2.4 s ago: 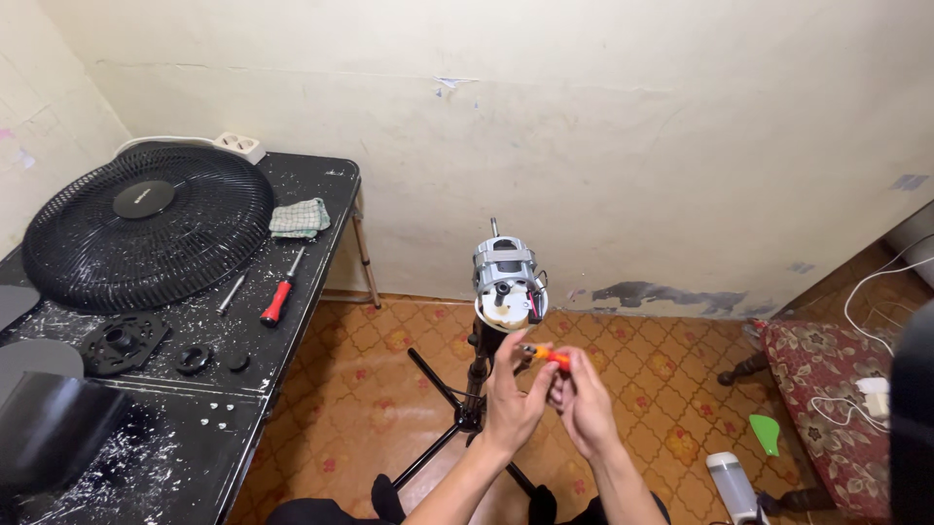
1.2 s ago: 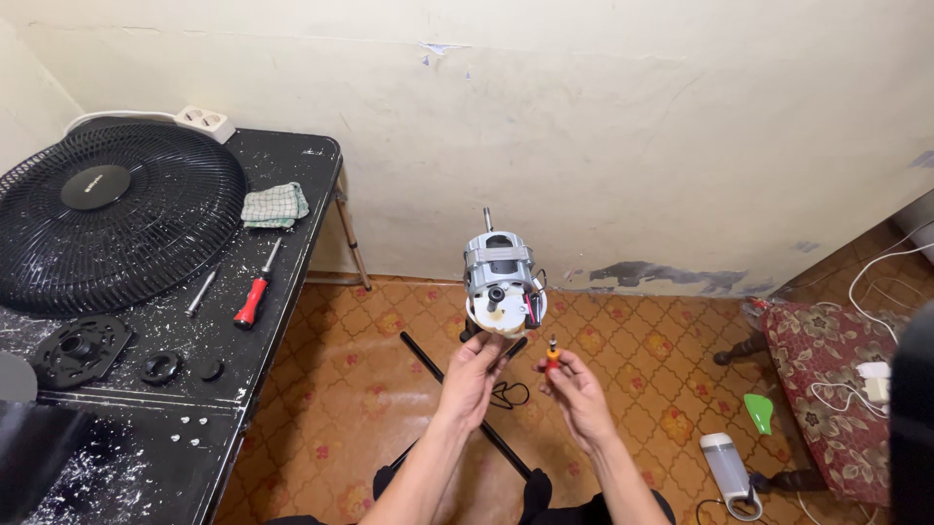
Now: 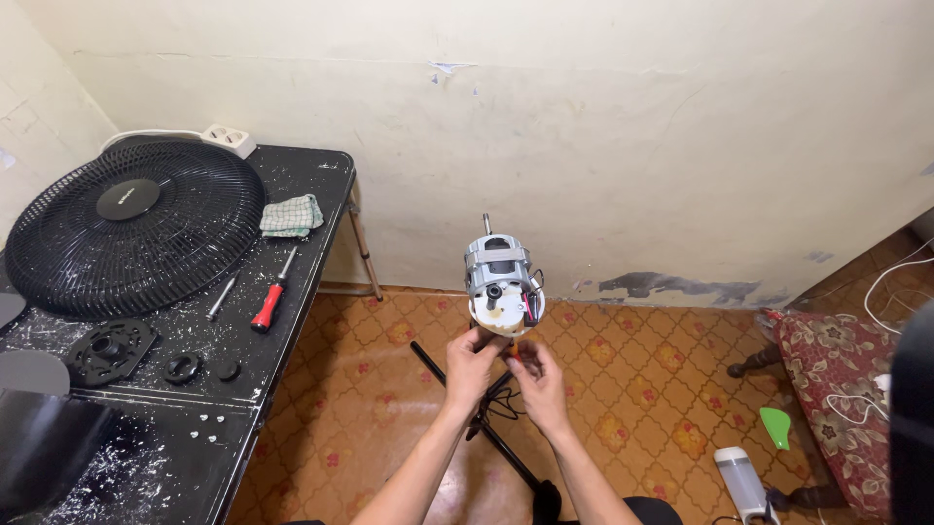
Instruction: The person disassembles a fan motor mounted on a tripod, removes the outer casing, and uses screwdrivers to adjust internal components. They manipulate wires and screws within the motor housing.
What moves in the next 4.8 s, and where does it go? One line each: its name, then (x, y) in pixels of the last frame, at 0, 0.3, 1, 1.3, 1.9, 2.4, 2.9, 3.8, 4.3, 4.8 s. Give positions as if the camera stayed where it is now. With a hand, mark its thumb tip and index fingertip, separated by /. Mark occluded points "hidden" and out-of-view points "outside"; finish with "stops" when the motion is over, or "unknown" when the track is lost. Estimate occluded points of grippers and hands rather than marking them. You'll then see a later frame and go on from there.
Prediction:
red and yellow screwdriver: (515, 350) (514, 349) (501, 341) (503, 328) (510, 329) (508, 327) (577, 311) (564, 273) (562, 265) (542, 278)
silver fan motor on stand: (501, 284) (500, 284) (493, 258) (490, 249) (496, 250) (497, 253) (499, 269) (510, 281) stops
left hand: (503, 338)/(508, 334) (504, 338)/(510, 335) (503, 317)/(505, 317) (504, 314)/(497, 306) (509, 318)/(501, 310) (504, 310)/(507, 305) (502, 326)/(508, 322) (547, 330)/(517, 276) (545, 331)/(516, 277) (539, 325)/(514, 272)
right hand: (512, 360)/(514, 346) (512, 358)/(511, 341) (503, 354)/(497, 342) (500, 339)/(496, 324) (501, 331)/(509, 329) (504, 337)/(507, 326) (577, 320)/(578, 308) (569, 246)/(564, 254) (557, 244)/(557, 241) (531, 277)/(533, 251)

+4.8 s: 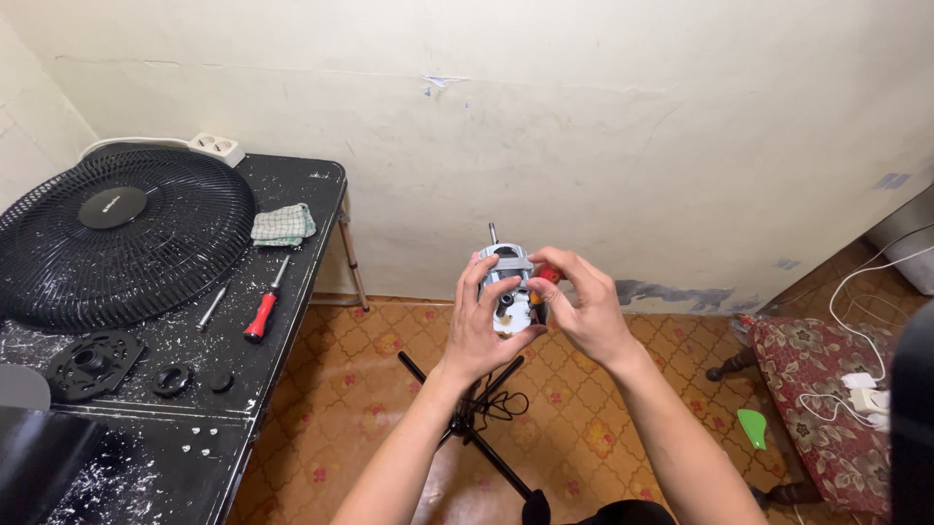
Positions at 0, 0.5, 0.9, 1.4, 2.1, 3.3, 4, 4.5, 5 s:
red and yellow screwdriver: (543, 283) (517, 291) (553, 266) (553, 256) (568, 250) (557, 295) (585, 254) stops
silver fan motor on stand: (506, 286) (503, 279) (496, 271) (500, 262) (519, 259) (529, 266) stops
left hand: (538, 330)/(513, 277) (536, 321)/(509, 268) (526, 309)/(500, 260) (529, 302)/(510, 256) (548, 299)/(529, 253) (542, 302)/(544, 282) (543, 311)/(545, 284) stops
right hand: (532, 282)/(534, 257) (542, 272)/(536, 248) (583, 245)/(575, 235) (572, 233)/(567, 225) (584, 228)/(580, 220) (561, 265)/(553, 246) (605, 228)/(613, 213) (593, 234)/(605, 218) (595, 232)/(608, 212)

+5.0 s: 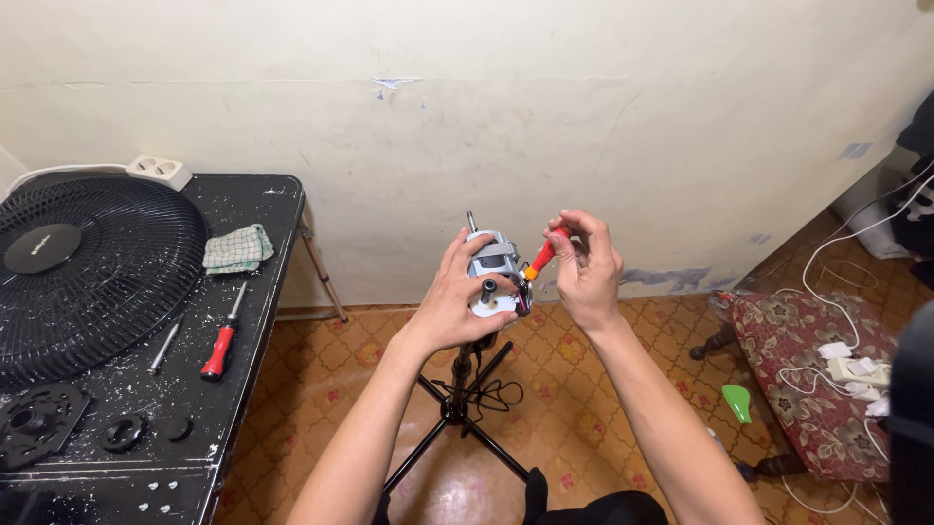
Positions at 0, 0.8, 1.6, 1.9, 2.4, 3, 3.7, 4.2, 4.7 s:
red and yellow screwdriver: (541, 258) (522, 271) stops
right hand: (554, 235)/(565, 214) (516, 257)/(518, 237) (524, 250)/(516, 236) (517, 266)/(517, 246) (517, 266)/(511, 248) (522, 266)/(514, 247) (521, 270)/(509, 249) (526, 262)/(510, 231) (501, 244)/(548, 263)

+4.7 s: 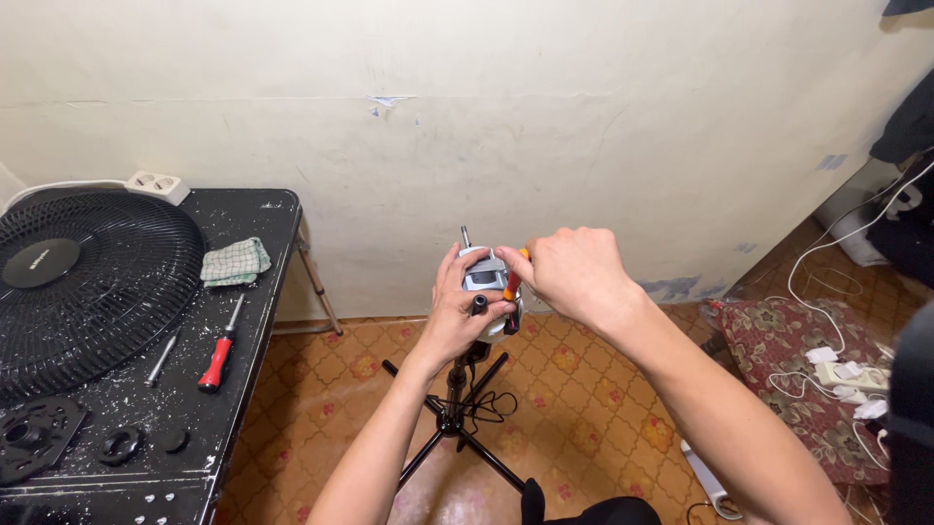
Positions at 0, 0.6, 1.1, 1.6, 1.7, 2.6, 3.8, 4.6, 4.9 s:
left hand: (511, 314)/(509, 300) (507, 314)/(508, 296) (506, 315)/(507, 297) (506, 314)/(506, 300) (505, 314)/(507, 299) (504, 314)/(500, 299) (482, 322)/(492, 293) (496, 324)/(496, 303) (497, 321)/(497, 307)
right hand: (498, 255)/(544, 273) (520, 288)/(509, 269) (507, 265)/(529, 262) (496, 269)/(520, 255) (496, 263)/(522, 258) (509, 269)/(513, 250) (525, 287)/(508, 276) (533, 299)/(511, 283) (527, 287)/(535, 263)

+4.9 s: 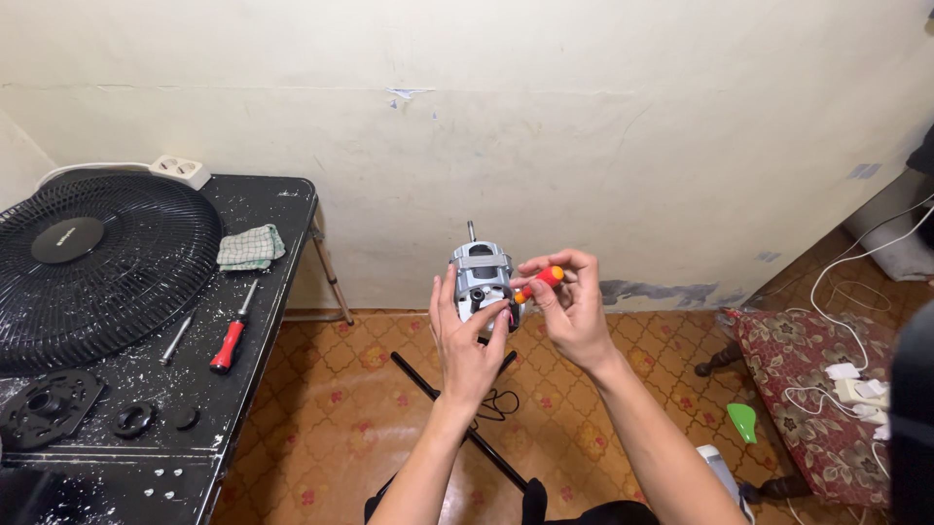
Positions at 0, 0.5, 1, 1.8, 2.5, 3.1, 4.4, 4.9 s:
red and yellow screwdriver: (534, 287) (535, 280) (533, 279) (556, 291) (530, 324) (494, 324) (493, 344) (450, 372)
small silver screw: hidden hidden hidden (509, 304) (447, 291) hidden (424, 354) (386, 357)
left hand: (505, 317)/(506, 303) (502, 322)/(504, 299) (508, 317)/(508, 302) (508, 310)/(505, 301) (439, 297)/(446, 283) (453, 316)/(469, 311) (344, 328)/(415, 273) (306, 334)/(379, 279)
right hand: (536, 284)/(546, 260) (549, 280)/(549, 249) (536, 287)/(545, 250) (577, 284)/(586, 273) (550, 294)/(549, 285) (467, 321)/(460, 305) (516, 323)/(519, 320) (445, 386)/(444, 356)

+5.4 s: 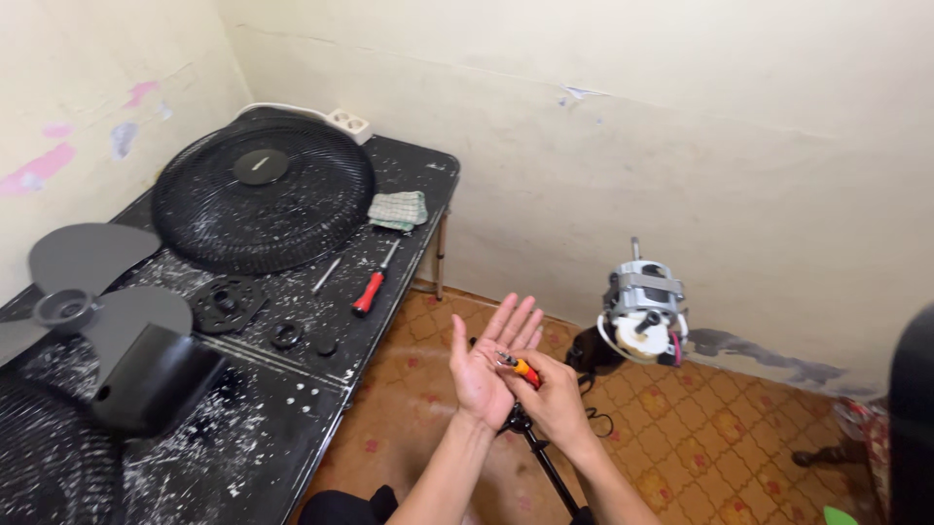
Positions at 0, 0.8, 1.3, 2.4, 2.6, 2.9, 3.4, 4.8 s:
red and yellow screwdriver: (525, 372) (478, 367) (507, 372) (543, 386) (551, 388) (575, 394) (648, 398) (689, 377)
left hand: (453, 316)/(515, 292) (427, 355)/(432, 349) (278, 369)/(278, 362) (283, 377)/(286, 373) (282, 377)/(286, 370) (273, 376)/(280, 367) (336, 323)/(337, 318) (644, 364)/(646, 302)
right hand: (505, 374)/(507, 356) (455, 364)/(459, 351) (487, 367)/(489, 360) (522, 379)/(522, 373) (530, 381)/(530, 374) (553, 384)/(553, 377) (655, 398)/(644, 378) (660, 367)/(674, 371)

